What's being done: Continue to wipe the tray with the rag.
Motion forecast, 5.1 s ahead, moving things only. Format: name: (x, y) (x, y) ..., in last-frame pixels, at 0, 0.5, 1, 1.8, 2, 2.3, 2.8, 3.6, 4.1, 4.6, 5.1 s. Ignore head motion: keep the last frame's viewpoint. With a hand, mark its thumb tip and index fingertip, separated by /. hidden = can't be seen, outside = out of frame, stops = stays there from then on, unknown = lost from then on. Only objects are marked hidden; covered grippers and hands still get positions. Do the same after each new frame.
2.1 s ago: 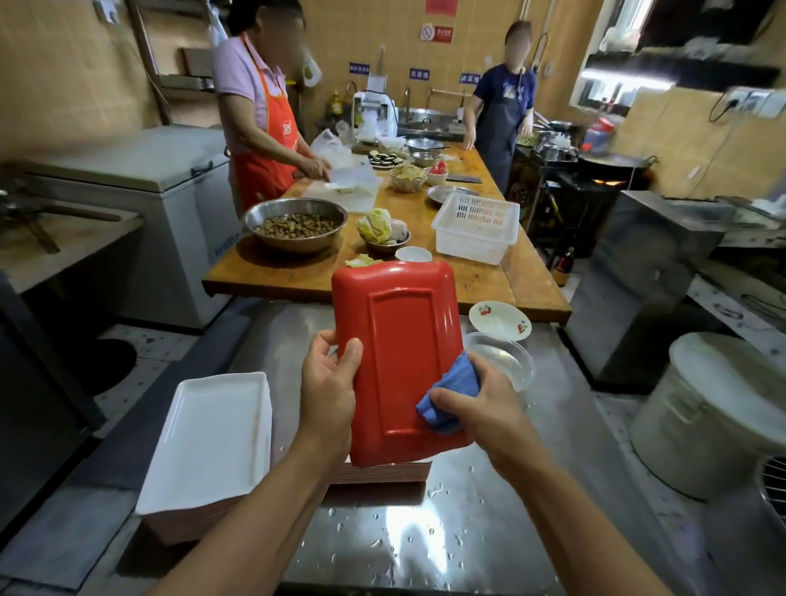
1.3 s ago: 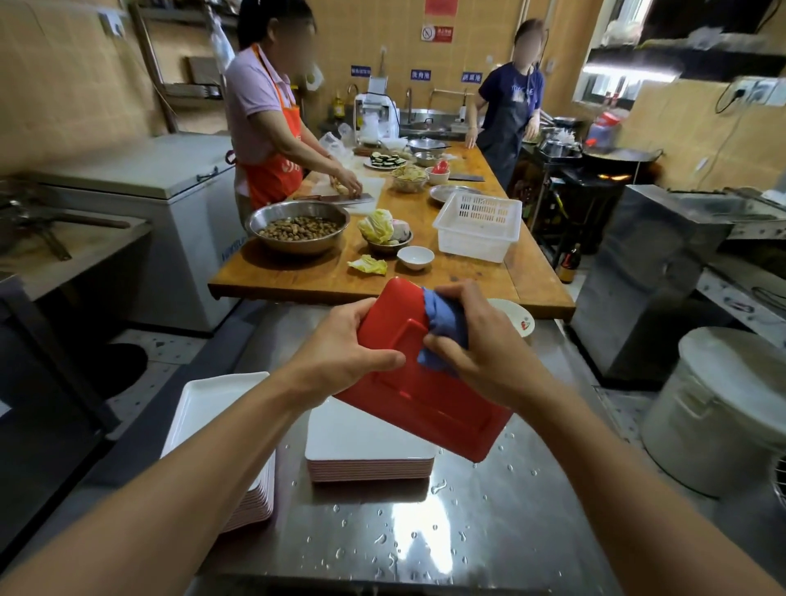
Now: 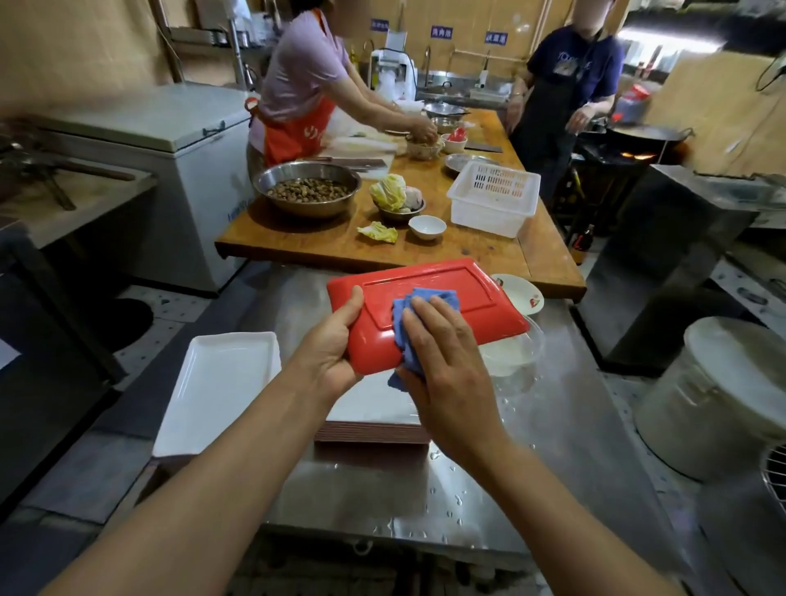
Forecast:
blue rag: (418, 324) (394, 315) (409, 352) (346, 363) (356, 369) (367, 373) (426, 393) (407, 374) (338, 369) (334, 411) (397, 406)
red and white rectangular tray: (424, 315) (367, 334) (309, 335) (212, 393) (223, 399) (225, 392) stops
left hand: (365, 287)/(384, 304) (326, 310)/(342, 314) (249, 319)/(261, 316) (193, 471)/(212, 434) (182, 495)/(211, 450) (210, 491)/(214, 443) (284, 406)/(281, 375) (312, 401)/(320, 365) (320, 403)/(321, 370) (318, 404)/(331, 370) (313, 397)/(326, 369)
right hand: (395, 365)/(407, 305) (388, 317)/(388, 273) (411, 340)/(406, 339) (347, 349)/(344, 354) (357, 354)/(351, 359) (369, 359)/(363, 365) (424, 384)/(421, 387) (415, 380)/(407, 371) (338, 373)/(333, 362) (344, 413)/(333, 395) (416, 428)/(401, 422)

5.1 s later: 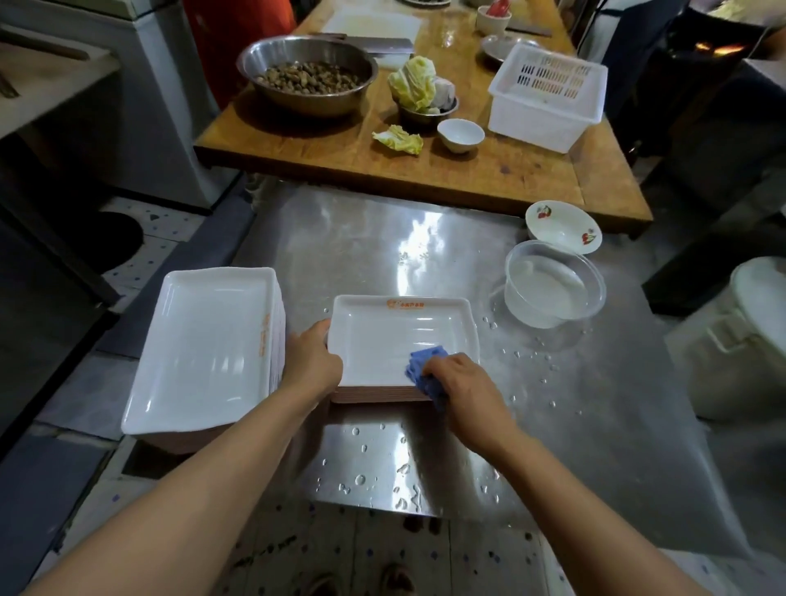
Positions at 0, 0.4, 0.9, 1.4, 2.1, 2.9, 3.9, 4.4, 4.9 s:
blue rag: (427, 371) (470, 368) (450, 343) (506, 387) (569, 334) (518, 203) (628, 342) (586, 226) (651, 253)
red and white rectangular tray: (403, 340) (403, 340) (403, 340) (398, 343) (442, 290) (436, 295) (530, 324) (559, 305) (505, 279)
left hand: (324, 356)/(339, 320) (322, 358)/(340, 325) (405, 386)/(405, 358) (368, 408)/(393, 391) (418, 303)/(418, 300) (407, 276)/(416, 264) (547, 302)/(552, 209) (562, 304)/(577, 211) (467, 281)/(457, 205)
right hand: (452, 399)/(432, 390) (484, 378)/(476, 387) (473, 374)/(462, 380) (517, 399)/(500, 393) (576, 330)/(570, 302) (524, 199)/(531, 129) (592, 365)/(592, 291) (557, 236)/(582, 130) (643, 265)/(663, 178)

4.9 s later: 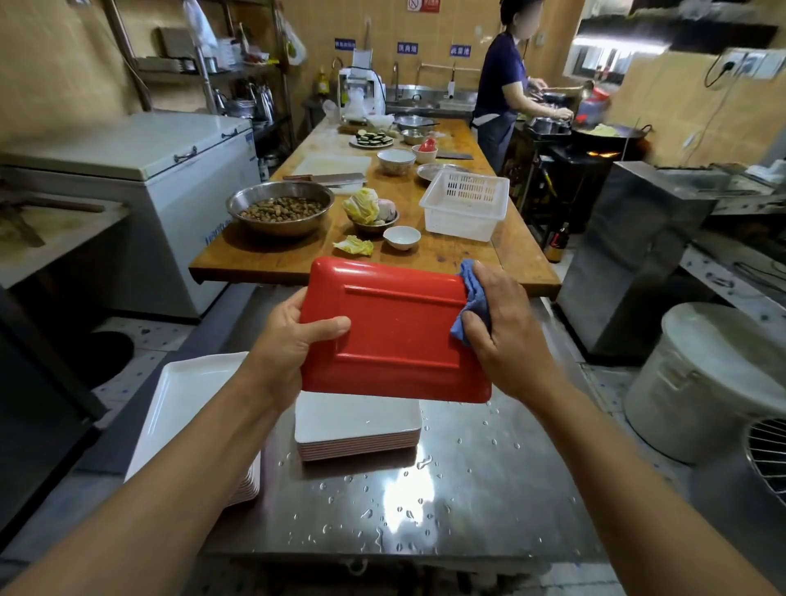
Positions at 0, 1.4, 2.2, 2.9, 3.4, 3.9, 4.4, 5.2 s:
blue rag: (472, 302) (369, 326) (333, 356) (307, 393) (314, 400) (366, 397) (394, 398) (311, 403)
red and white rectangular tray: (395, 329) (335, 343) (193, 357) (194, 422) (198, 415) stops
left hand: (353, 327)/(352, 287) (287, 326)/(292, 311) (165, 369)/(165, 352) (166, 513)/(202, 465) (209, 504)/(203, 460) (302, 409)/(293, 377) (290, 429)/(305, 405) (294, 430)/(310, 407)
right hand: (464, 309)/(470, 260) (362, 330)/(367, 283) (330, 347)/(325, 328) (302, 385)/(295, 374) (309, 392)/(307, 380) (367, 395)/(366, 386) (402, 410)/(400, 405) (318, 423)/(306, 407)

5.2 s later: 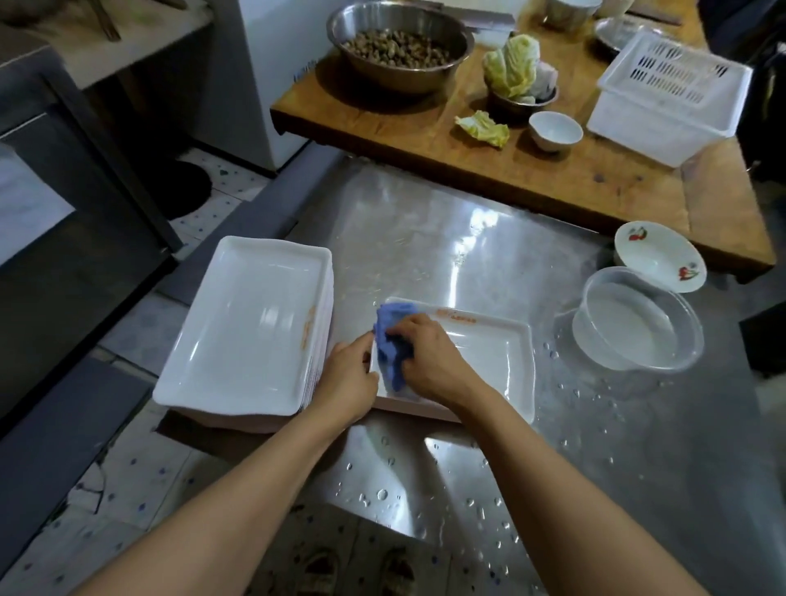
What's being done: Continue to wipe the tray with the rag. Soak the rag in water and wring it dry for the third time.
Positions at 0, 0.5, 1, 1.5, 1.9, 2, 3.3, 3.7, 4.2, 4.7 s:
blue rag: (393, 344) (397, 374) (498, 392) (436, 364) (492, 358) (492, 344) (544, 380) (656, 371) (736, 319) (689, 296)
left hand: (366, 370)/(389, 347) (395, 355)/(388, 349) (369, 371)/(377, 337) (374, 371)/(385, 330) (368, 371)/(387, 327) (369, 371)/(387, 326) (514, 301)/(530, 354) (650, 321)/(652, 362) (733, 296)/(729, 294) (687, 272)/(688, 313)
right hand: (396, 372)/(385, 347) (402, 400)/(387, 381) (510, 414)/(496, 402) (434, 393)/(419, 364) (502, 367)/(493, 353) (498, 350)/(491, 338) (588, 375)/(574, 363) (658, 361)/(671, 351) (758, 289)/(705, 301) (699, 281)/(693, 290)

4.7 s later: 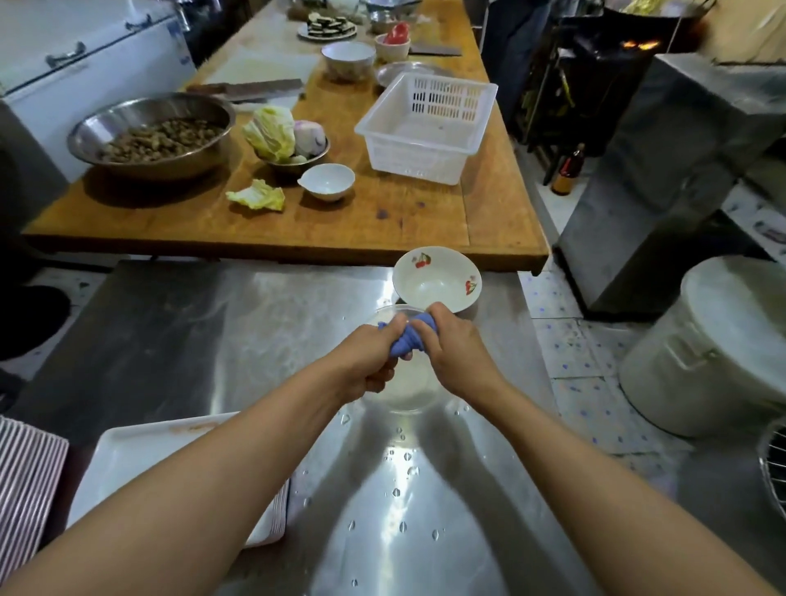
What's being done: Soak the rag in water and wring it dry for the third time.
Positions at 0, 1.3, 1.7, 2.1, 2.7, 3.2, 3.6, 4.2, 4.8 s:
blue rag: (411, 334) (430, 340) (412, 333) (399, 338) (417, 333) (415, 323) (406, 324) (396, 342) (401, 345)
left hand: (402, 310)/(407, 355) (431, 336)/(408, 331) (409, 310)/(401, 344) (400, 327)/(387, 347) (397, 320)/(395, 331) (424, 321)/(402, 330) (405, 313)/(398, 339) (404, 333)/(390, 348) (405, 330)/(421, 346)
right hand: (414, 316)/(421, 323) (422, 308)/(423, 347) (420, 309)/(414, 291) (403, 310)/(408, 322) (428, 302)/(408, 325) (418, 298)/(420, 324) (407, 295)/(411, 306) (399, 298)/(408, 319) (406, 300)/(413, 312)

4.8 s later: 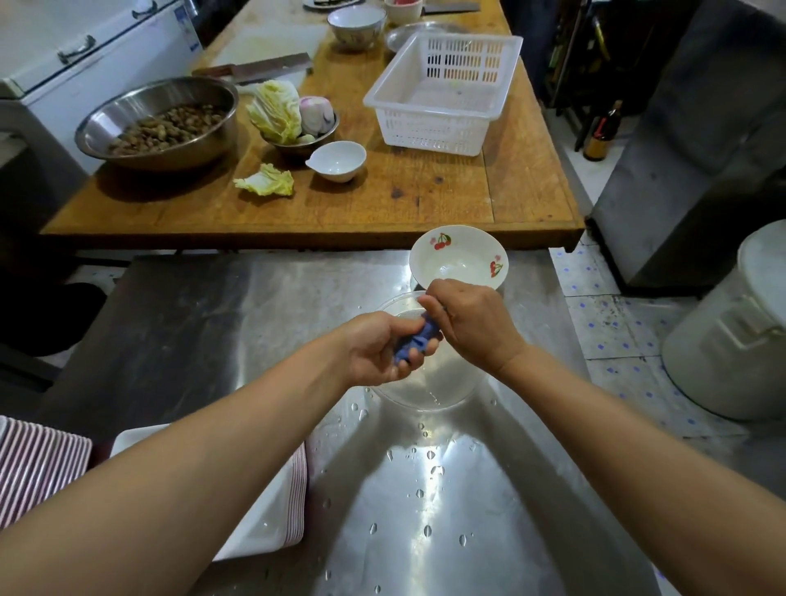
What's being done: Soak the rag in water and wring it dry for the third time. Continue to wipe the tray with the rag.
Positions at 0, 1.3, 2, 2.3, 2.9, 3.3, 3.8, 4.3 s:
blue rag: (418, 338) (422, 324) (419, 328) (422, 326) (466, 362) (324, 504) outside (234, 493)
left hand: (423, 322)/(440, 338) (430, 303)/(416, 334) (424, 313)/(412, 338) (423, 328)/(428, 334) (424, 372)/(426, 362) (288, 479)/(286, 471) outside/(87, 543) (67, 548)/(72, 506)
right hand: (421, 288)/(430, 300) (434, 320)/(449, 314) (425, 327)/(445, 322) (436, 318)/(431, 295) (481, 349)/(484, 337) (339, 509)/(341, 461) outside (236, 482)/(248, 483)

